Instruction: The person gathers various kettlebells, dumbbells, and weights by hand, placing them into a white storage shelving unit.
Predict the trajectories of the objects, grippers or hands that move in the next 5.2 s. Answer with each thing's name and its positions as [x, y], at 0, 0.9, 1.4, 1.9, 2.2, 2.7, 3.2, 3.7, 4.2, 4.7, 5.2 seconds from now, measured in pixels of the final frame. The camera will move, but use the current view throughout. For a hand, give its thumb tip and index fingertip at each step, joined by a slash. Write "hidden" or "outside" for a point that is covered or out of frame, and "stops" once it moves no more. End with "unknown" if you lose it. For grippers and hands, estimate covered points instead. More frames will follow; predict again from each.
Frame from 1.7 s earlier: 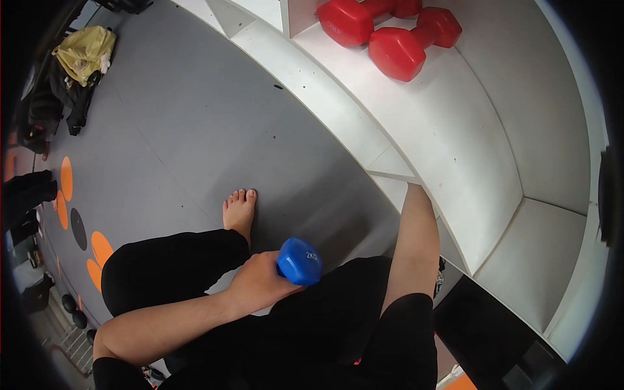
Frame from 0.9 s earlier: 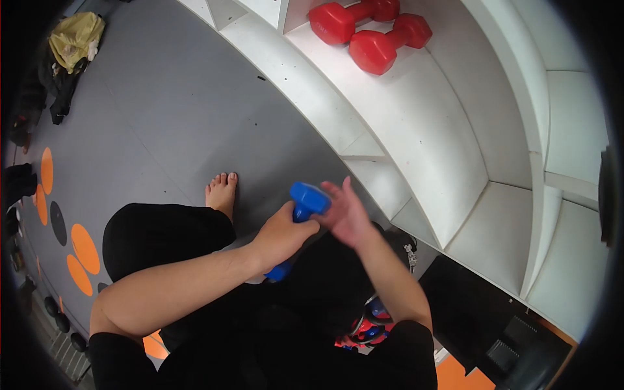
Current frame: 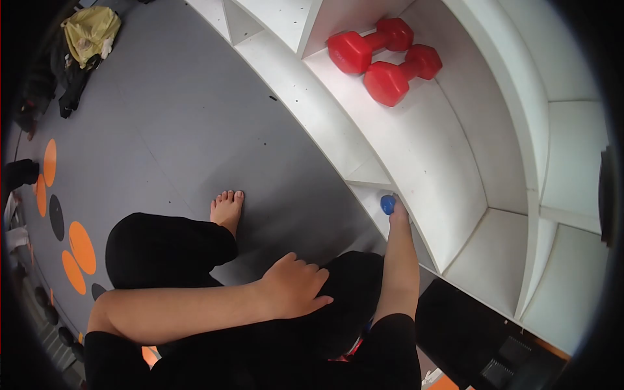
blue 2 kg dumbbell: [392, 206] [386, 196] [386, 194] [390, 195] [390, 193] [387, 194] [385, 193] [391, 199] [398, 207] stops
left hand: [326, 298]/[314, 279] [327, 299]/[318, 281] [323, 298]/[312, 282] [322, 300]/[312, 283] [320, 302]/[310, 286] [316, 299]/[306, 284] [318, 296]/[312, 279] [339, 280]/[338, 267] [360, 273]/[356, 266] [352, 271]/[349, 262] [349, 278]/[348, 270]
right hand: [392, 192]/[389, 194] [394, 192]/[384, 194] [393, 186]/[390, 187] [398, 191]/[387, 192] [396, 189]/[388, 187] [393, 186]/[384, 189] [388, 188]/[377, 193] [404, 279]/[405, 276] [328, 368]/[332, 368] [325, 350]/[330, 349] [320, 337]/[329, 338]

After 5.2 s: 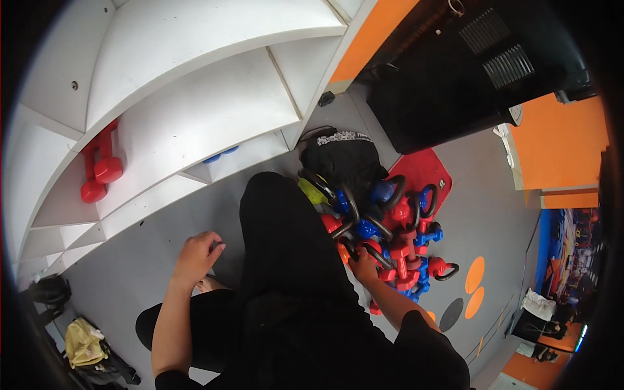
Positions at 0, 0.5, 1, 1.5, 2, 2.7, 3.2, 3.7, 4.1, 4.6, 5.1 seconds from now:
blue 2 kg dumbbell: hidden hidden [419, 293] [419, 293] [419, 293] [423, 297] [422, 328] [293, 333] [299, 332] [307, 326] [307, 325]
left hand: [223, 247]/[217, 244] [205, 240]/[202, 240] [208, 219]/[198, 218] [306, 248]/[297, 243] [313, 304]/[312, 300] [310, 332]/[317, 326] [344, 340]/[347, 310] [307, 326]/[298, 324] [309, 325]/[300, 322] [317, 318]/[309, 314] [316, 314]/[307, 313]
right hand: [349, 260]/[358, 249] [358, 263]/[364, 251] [367, 276]/[372, 273] [391, 325]/[394, 325] [413, 295]/[409, 299] [420, 292]/[418, 294] [418, 316]/[417, 311] [426, 278]/[428, 273] [414, 290]/[405, 291] [411, 296]/[406, 301] [409, 293]/[402, 288]

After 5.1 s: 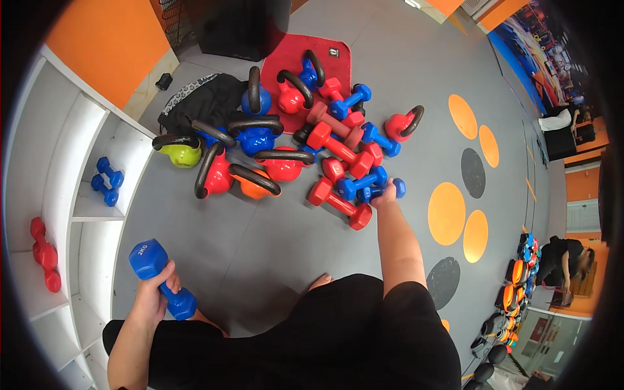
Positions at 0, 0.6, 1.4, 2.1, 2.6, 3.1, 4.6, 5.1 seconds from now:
blue 2 kg dumbbell: [165, 283] [112, 269] [130, 274] [141, 263] [142, 239] [145, 235] [146, 232] [152, 209]
blue 2 kg dumbbell: [381, 191] [400, 193] [165, 252] [149, 240] [169, 221] [160, 227] [117, 160] [117, 160]
left hand: [172, 263]/[169, 268] [140, 253]/[134, 259] [139, 255]/[138, 260] [145, 246]/[145, 251] [145, 225]/[146, 228] [150, 230]/[141, 229] [156, 237]/[144, 231] [156, 259]/[131, 241]
right hand: [388, 177]/[377, 177] [398, 171]/[404, 174] [157, 252]/[159, 246] [144, 242]/[146, 237] [165, 223]/[168, 217] [159, 231]/[166, 225] [138, 221]/[145, 217] [143, 205]/[148, 207]

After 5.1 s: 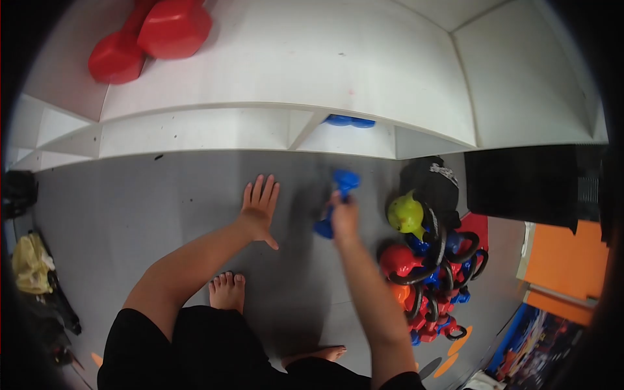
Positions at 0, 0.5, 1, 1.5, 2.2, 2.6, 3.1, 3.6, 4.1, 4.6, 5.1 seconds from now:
blue 2 kg dumbbell: [336, 205] [392, 141] [393, 129] [393, 117] stops
blue 2 kg dumbbell: hidden hidden hidden [415, 339] [415, 339] [412, 338] [414, 345] [466, 360] [393, 365] [390, 352] [380, 353]
left hand: [278, 237]/[274, 184] [270, 246]/[275, 186] [271, 244]/[277, 185] [276, 254]/[284, 189] [441, 361]/[434, 361] [441, 354]/[433, 357] [433, 353]/[425, 355] [445, 367]/[446, 351] [415, 350]/[405, 349] [408, 346]/[402, 343] [400, 344]/[392, 347]
right hand: [336, 190]/[334, 195] [384, 109]/[388, 108] [384, 109]/[389, 105] [325, 306]/[323, 295] [481, 335]/[480, 329] [422, 339]/[411, 338] [421, 338]/[418, 339] [465, 353]/[467, 350] [420, 384]/[425, 365] [441, 327]/[449, 322] [437, 324]/[444, 325]

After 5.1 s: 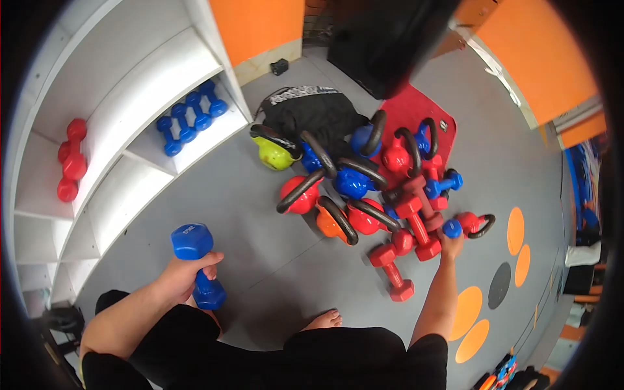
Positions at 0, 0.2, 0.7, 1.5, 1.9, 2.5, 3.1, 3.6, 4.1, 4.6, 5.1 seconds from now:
blue 2 kg dumbbell: [200, 268] [193, 269] [186, 266] [179, 184] [173, 136] [175, 134] [170, 130] stops
blue 2 kg dumbbell: [451, 231] [459, 258] [369, 293] [244, 256] [239, 251] [235, 251] [237, 221] [197, 118] [198, 109] [184, 125] [185, 110]
left hand: [221, 256]/[210, 260] [212, 256]/[199, 261] [201, 251]/[190, 256] [184, 165]/[181, 171] [186, 113]/[186, 116] [191, 116]/[187, 116] [187, 248]/[184, 224] [183, 247]/[183, 225] [186, 247]/[187, 225] [187, 249]/[188, 226] [216, 237]/[215, 219]
right hand: [440, 231]/[453, 227] [461, 247]/[465, 250] [351, 284]/[362, 266] [230, 255]/[236, 245] [228, 250]/[233, 244] [226, 249]/[230, 242] [222, 213]/[224, 212] [171, 115]/[180, 109] [179, 113]/[185, 103] [168, 127]/[170, 113] [216, 215]/[219, 196]

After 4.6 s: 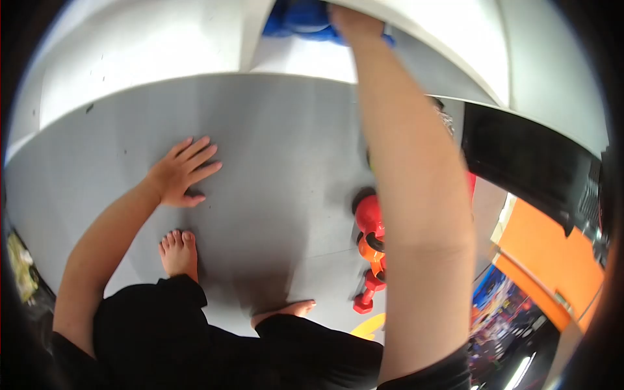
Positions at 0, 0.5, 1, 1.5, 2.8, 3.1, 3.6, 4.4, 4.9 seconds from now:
blue 2 kg dumbbell: [336, 21] [376, 19] stops
red 4 kg dumbbell: [410, 277] [410, 277] [410, 277] [410, 277] [410, 277] [413, 280] [402, 318] [352, 304] [349, 297]
left hand: [199, 198]/[218, 165] [286, 237]/[298, 212] [406, 307]/[417, 295] [416, 245]/[415, 235] [418, 247]/[415, 238] [416, 252]/[418, 241] [350, 295]/[366, 284] [353, 307]/[360, 300] [348, 306]/[359, 301]
right hand: [317, 2]/outside [336, 245]/[357, 225] [448, 305]/[446, 298] [436, 285]/[432, 282] [417, 282]/[426, 280] [408, 277]/[418, 276] [406, 315]/[409, 313] [356, 313]/[374, 302] [368, 291]/[373, 287]

